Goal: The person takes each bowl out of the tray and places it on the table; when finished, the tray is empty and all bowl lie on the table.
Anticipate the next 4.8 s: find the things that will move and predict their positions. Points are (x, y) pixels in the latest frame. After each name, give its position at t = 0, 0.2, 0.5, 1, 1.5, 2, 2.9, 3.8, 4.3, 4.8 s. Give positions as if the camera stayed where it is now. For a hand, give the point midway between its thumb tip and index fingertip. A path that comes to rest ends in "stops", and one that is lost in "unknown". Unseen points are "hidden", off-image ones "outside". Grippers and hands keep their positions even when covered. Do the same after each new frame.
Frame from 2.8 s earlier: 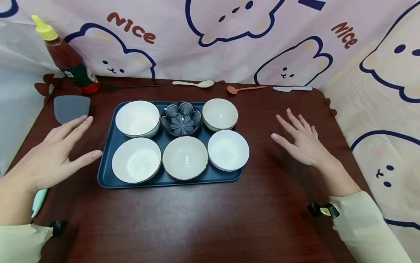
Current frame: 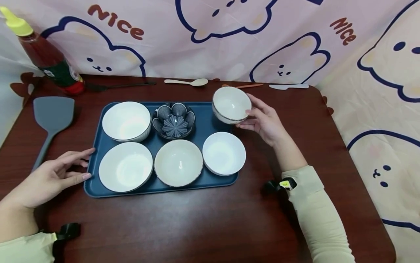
small cream bowl: (232, 105) (240, 102) (246, 103) (243, 106) (242, 107) (239, 105) stops
white bowl with small printed pattern: (224, 153) (224, 153) (224, 153) (224, 153) (224, 153) (224, 153) (224, 153) (224, 154) (233, 144) (259, 119)
right hand: (242, 102) (250, 100) (255, 101) (254, 103) (254, 108) (262, 113) (243, 135) (231, 144) (242, 133) (273, 113)

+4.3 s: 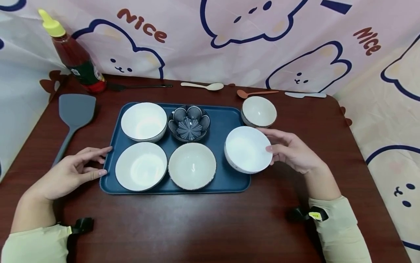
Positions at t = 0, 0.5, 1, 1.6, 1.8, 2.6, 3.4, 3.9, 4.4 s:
white bowl with small printed pattern: (248, 150) (277, 126) (303, 107) (300, 113) (296, 115) (294, 118) stops
right hand: (257, 139) (291, 120) (316, 109) (311, 115) (307, 117) (309, 119) (290, 116) (255, 120) (225, 119)

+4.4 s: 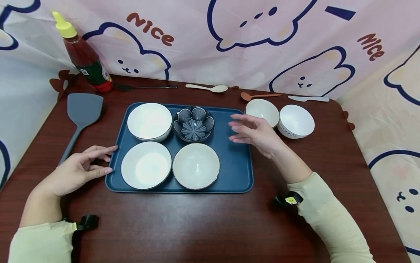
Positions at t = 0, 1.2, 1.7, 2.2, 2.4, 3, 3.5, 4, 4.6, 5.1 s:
dark blue flower-shaped bowl: (194, 125) (196, 123) (204, 116) (226, 124) (236, 130) (264, 143) (271, 151) (271, 150) (269, 148) (269, 146)
right hand: (229, 121) (207, 115) (217, 109) (239, 117) (249, 123) (273, 134) (278, 141) (276, 142) (276, 140) (288, 134)

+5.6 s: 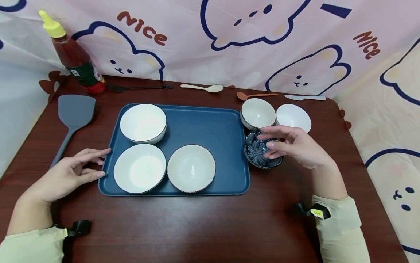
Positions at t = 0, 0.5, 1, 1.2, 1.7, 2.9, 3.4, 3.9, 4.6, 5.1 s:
cream bowl with speckled brown rim: (192, 169) (192, 169) (192, 169) (191, 169) (191, 169) (223, 162) (258, 162) (294, 159) (314, 157) (308, 156)
right hand: (261, 139) (228, 144) (204, 149) (199, 151) (197, 154) (233, 149) (268, 149) (304, 148) (324, 150) (318, 150)

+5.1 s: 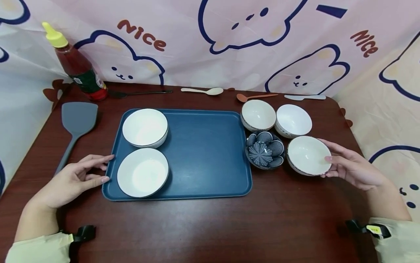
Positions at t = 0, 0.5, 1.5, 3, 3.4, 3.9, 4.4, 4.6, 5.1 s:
white bowl with thin dark rim: (145, 129) (145, 129) (145, 129) (145, 129) (145, 129) (145, 129) (145, 128) (145, 128) (157, 126)
right hand: (320, 150) (315, 150) (326, 143) (235, 134) (205, 130) (175, 125) (157, 120) (156, 119) (169, 118)

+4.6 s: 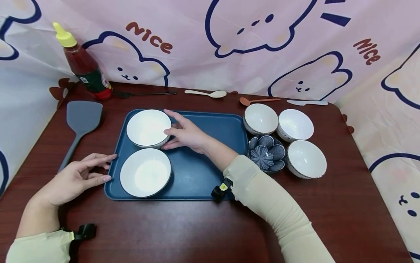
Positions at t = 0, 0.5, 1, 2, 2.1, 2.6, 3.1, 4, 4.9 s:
white bowl with thin dark rim: (149, 129) (161, 126) (178, 130) (216, 168) (221, 171) (252, 188) (273, 197) (278, 198) (277, 200)
right hand: (160, 120) (173, 119) (190, 121) (227, 154) (232, 157) (261, 173) (279, 180) (286, 183) (295, 183)

